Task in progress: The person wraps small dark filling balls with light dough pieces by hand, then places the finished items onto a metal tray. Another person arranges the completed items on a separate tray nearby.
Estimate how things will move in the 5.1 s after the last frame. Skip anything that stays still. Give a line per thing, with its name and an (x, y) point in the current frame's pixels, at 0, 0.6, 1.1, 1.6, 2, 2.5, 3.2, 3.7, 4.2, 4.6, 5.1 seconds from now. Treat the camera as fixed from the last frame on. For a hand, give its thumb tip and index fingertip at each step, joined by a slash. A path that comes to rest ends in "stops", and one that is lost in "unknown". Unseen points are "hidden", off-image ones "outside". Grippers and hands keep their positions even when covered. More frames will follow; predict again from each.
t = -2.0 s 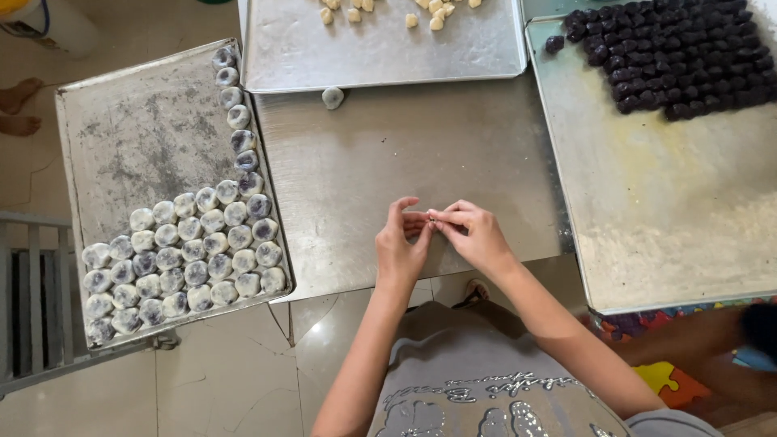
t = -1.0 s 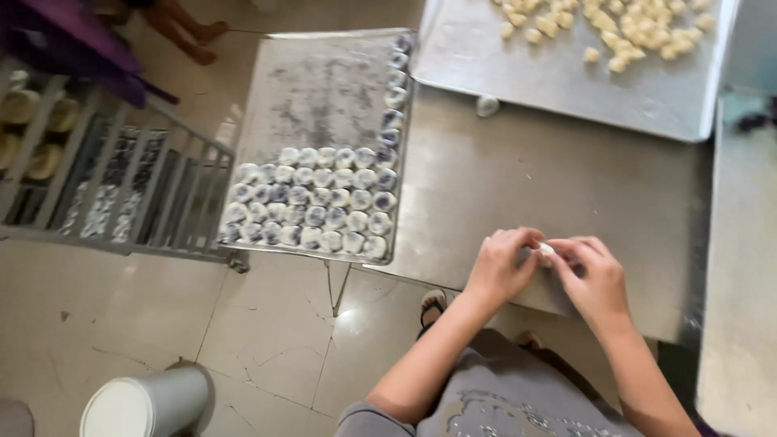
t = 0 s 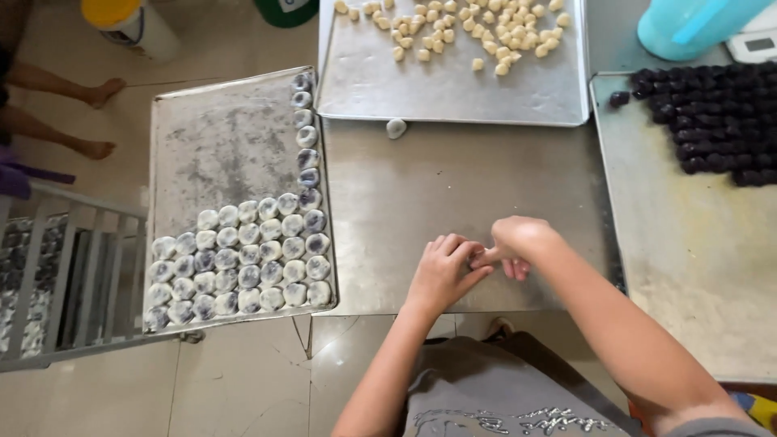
filled dough ball: (477, 255) (476, 258) (486, 270) (420, 211) (368, 166) stops
left hand: (488, 270)/(480, 253) (415, 261)/(418, 246) (419, 271)/(426, 262) (416, 271)/(424, 267) (422, 269)/(431, 265) (411, 258)/(415, 247) (389, 194)/(386, 176) (394, 28)/(391, 12) (397, 6)/(393, 1) (397, 6)/(393, 3) (392, 24)/(389, 15)
right hand: (469, 261)/(510, 279) (474, 259)/(465, 244) (487, 270)/(485, 258) (423, 197)/(414, 190) (455, 238)/(454, 237) (561, 288)/(551, 280) (582, 277)/(569, 272) (564, 252)/(558, 241) (552, 254)/(548, 242) stops

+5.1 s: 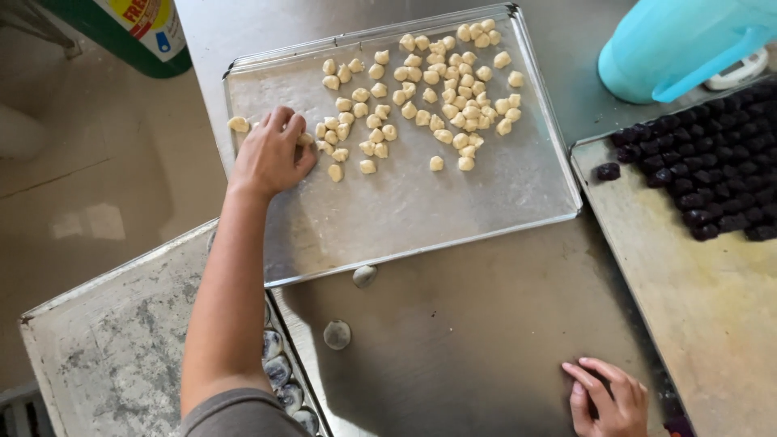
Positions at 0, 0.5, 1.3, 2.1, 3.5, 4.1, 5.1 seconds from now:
handful of pale dough pieces: (301, 141) (309, 146) (615, 408) (630, 360) (590, 338) stops
left hand: (308, 147)/(300, 133) (320, 145)/(310, 142) (386, 165)/(390, 135) (246, 136)/(244, 129) (469, 256)/(479, 252) (395, 144)/(381, 123) outside/(617, 418)
right hand: (581, 381)/(567, 366) (583, 387)/(568, 371) (630, 344)/(593, 349) (690, 358)/(660, 343) (609, 425)/(598, 401) (599, 412)/(582, 391) (582, 401)/(570, 360)

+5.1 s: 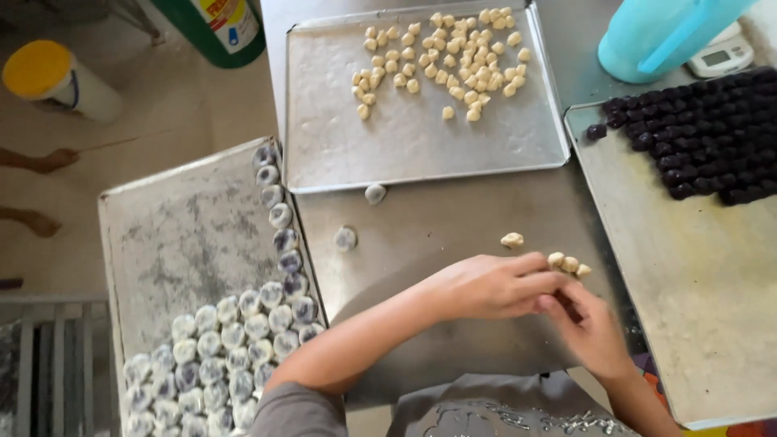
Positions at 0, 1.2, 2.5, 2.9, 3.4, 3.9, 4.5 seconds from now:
left hand: (546, 300)/(565, 279) (524, 336)/(513, 295) (383, 90)/(363, 77) (381, 87)/(363, 79) (376, 93)/(366, 86) (393, 81)/(388, 75) (530, 244)/(528, 227)
right hand: (546, 298)/(543, 272) (535, 329)/(515, 317) (531, 282)/(521, 267) (527, 284)/(516, 269) (523, 284)/(512, 270) (522, 284)/(510, 273) (543, 248)/(535, 239)

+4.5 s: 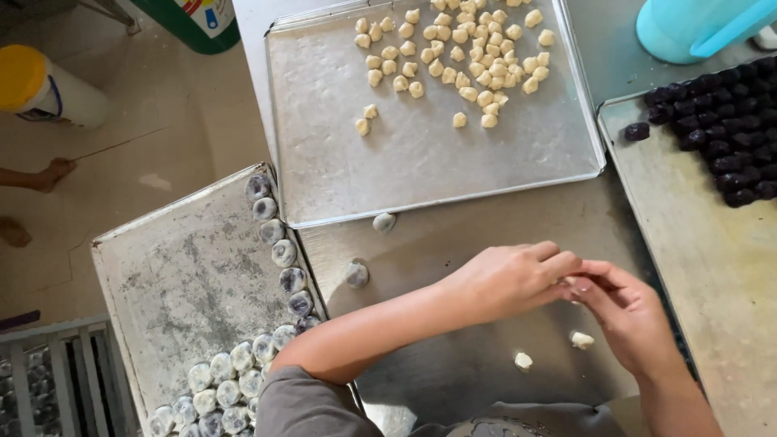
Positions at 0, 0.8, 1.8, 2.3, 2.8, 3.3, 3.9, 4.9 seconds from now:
pale dough piece: hidden hidden (570, 276) (563, 290) (595, 326) (584, 354) (570, 392) (496, 415)
pale dough piece: (362, 126) (362, 126) hidden hidden (449, 279) (448, 312) (447, 348) (447, 348)
pale dough piece: (370, 112) (370, 112) (400, 154) (413, 173) stops
left hand: (569, 291)/(565, 269) (478, 240)/(489, 235) (384, 114)/(372, 93) (415, 147)/(416, 143) (471, 295)/(465, 273) (498, 386)/(497, 366) (566, 399)/(570, 395) (511, 434)/(509, 409)
right hand: (580, 282)/(570, 269) (605, 275)/(595, 256) (568, 290)/(556, 273) (568, 291)/(558, 282) (593, 333)/(586, 325) (589, 369)/(573, 353) (570, 405)/(560, 393) (515, 436)/(503, 415)

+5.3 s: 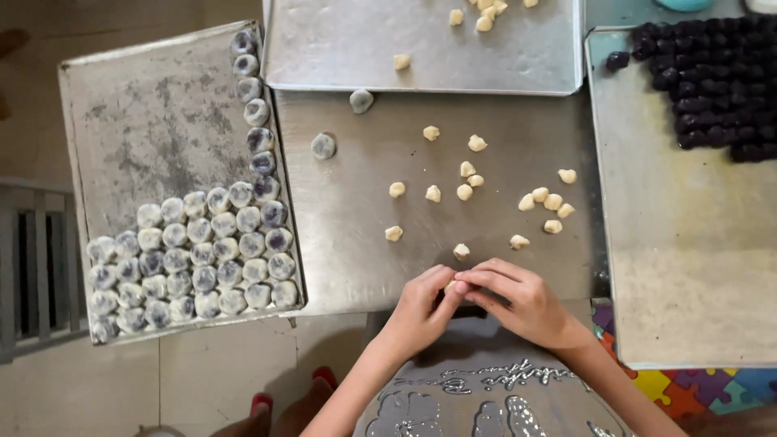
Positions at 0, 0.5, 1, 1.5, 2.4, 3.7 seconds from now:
pale dough piece: (454, 285) (443, 292) (408, 275) (375, 259) (342, 226) hidden
pale dough piece: (393, 233) (393, 233) (393, 233) (393, 233) (393, 233) (408, 268)
left hand: (461, 284)/(454, 302) (443, 289)/(448, 305) (414, 284)/(417, 300) (384, 268)/(387, 257) (378, 253)/(381, 227) (419, 274)/(422, 271)
right hand: (466, 293)/(457, 280) (454, 298)/(445, 292) (425, 294)/(418, 290) (542, 235)/(527, 239) (495, 241)/(482, 221) (471, 274)/(452, 263)

